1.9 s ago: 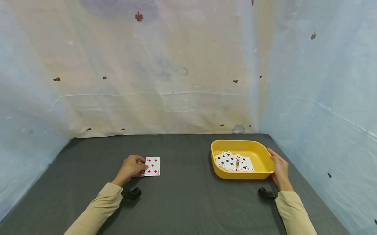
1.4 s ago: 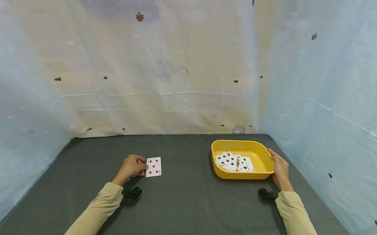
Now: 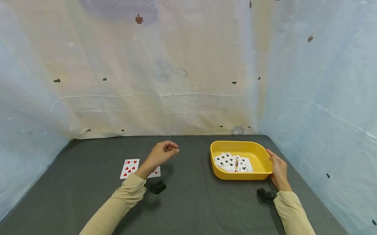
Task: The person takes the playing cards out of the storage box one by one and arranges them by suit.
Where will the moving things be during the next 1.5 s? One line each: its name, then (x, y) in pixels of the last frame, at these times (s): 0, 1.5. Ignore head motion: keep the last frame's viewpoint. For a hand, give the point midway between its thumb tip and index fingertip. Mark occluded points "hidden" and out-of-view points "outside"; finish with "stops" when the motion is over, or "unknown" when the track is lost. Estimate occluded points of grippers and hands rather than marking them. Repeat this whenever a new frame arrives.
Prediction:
left hand: (175, 150) (219, 147)

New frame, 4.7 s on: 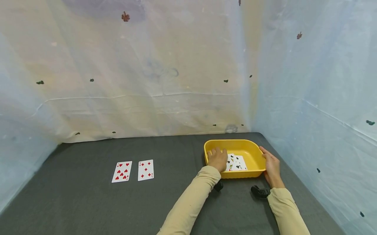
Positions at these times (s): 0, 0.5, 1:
left hand: (222, 159) (225, 155) (227, 153)

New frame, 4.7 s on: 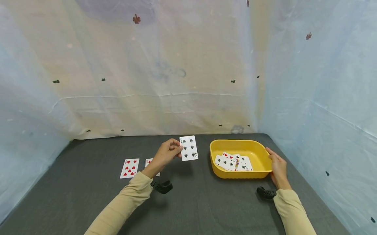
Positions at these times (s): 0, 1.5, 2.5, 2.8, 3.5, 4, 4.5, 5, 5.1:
six of spades playing card: (189, 148) (174, 160) (173, 164) stops
left hand: (179, 148) (165, 159) (165, 164) (165, 165) (164, 164) (168, 158) (179, 153) (188, 150) (191, 150)

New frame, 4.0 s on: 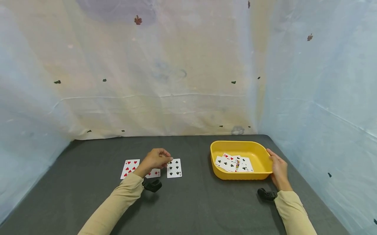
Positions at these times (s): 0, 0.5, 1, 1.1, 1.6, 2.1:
left hand: (168, 159) (180, 154) (189, 151) (192, 151) (205, 153) (216, 153)

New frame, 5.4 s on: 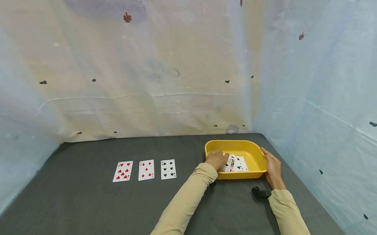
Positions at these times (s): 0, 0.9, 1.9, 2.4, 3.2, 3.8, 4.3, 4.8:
three of clubs playing card: (226, 165) (227, 164) (228, 164) (229, 164) (231, 156) (231, 150) (225, 144) (216, 140)
left hand: (222, 160) (222, 161) (224, 159) (226, 156) (228, 152) (226, 149) (220, 141) (209, 137)

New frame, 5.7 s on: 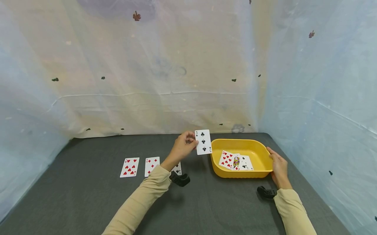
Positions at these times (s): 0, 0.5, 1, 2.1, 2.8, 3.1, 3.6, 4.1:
three of clubs playing card: (203, 142) (196, 152) (193, 161) (192, 164) stops
left hand: (195, 141) (187, 151) (185, 159) (184, 161) (185, 158) (188, 154) (197, 147) (210, 142)

